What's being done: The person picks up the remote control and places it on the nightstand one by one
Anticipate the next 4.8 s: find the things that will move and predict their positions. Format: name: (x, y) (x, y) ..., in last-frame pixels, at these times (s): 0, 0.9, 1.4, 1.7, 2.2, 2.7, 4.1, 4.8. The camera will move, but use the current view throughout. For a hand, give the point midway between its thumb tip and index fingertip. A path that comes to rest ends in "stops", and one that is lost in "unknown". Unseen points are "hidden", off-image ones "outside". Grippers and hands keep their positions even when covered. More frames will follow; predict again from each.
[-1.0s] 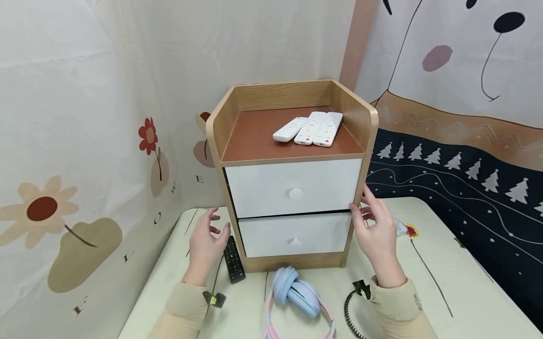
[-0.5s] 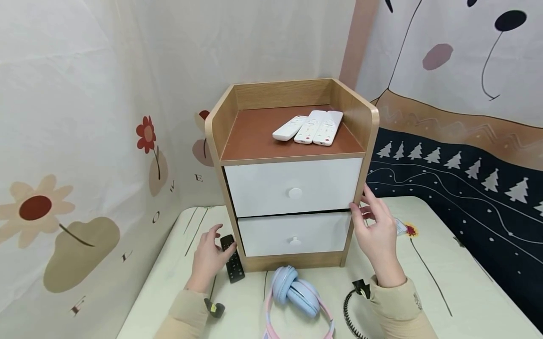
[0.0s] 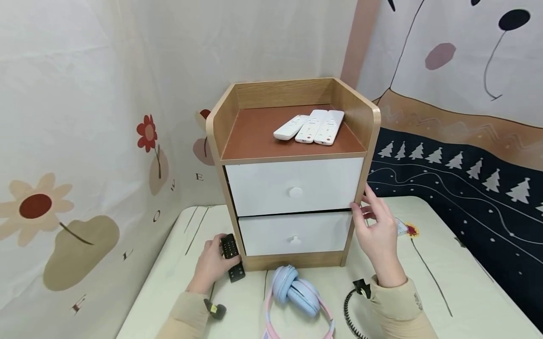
black remote control: (232, 258) (220, 241) (220, 242) (219, 242) (217, 233) (210, 206) (229, 122) (265, 129)
left hand: (224, 246) (210, 247) (210, 249) (210, 248) (209, 240) (202, 214) (218, 133) (254, 138)

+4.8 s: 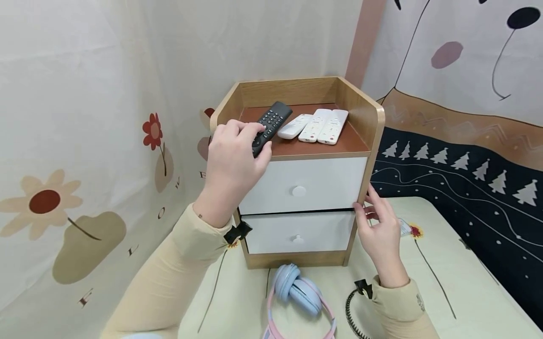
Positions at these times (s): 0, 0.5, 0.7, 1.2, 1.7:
left hand: (258, 137) (264, 134) (265, 133) (269, 133) (269, 132)

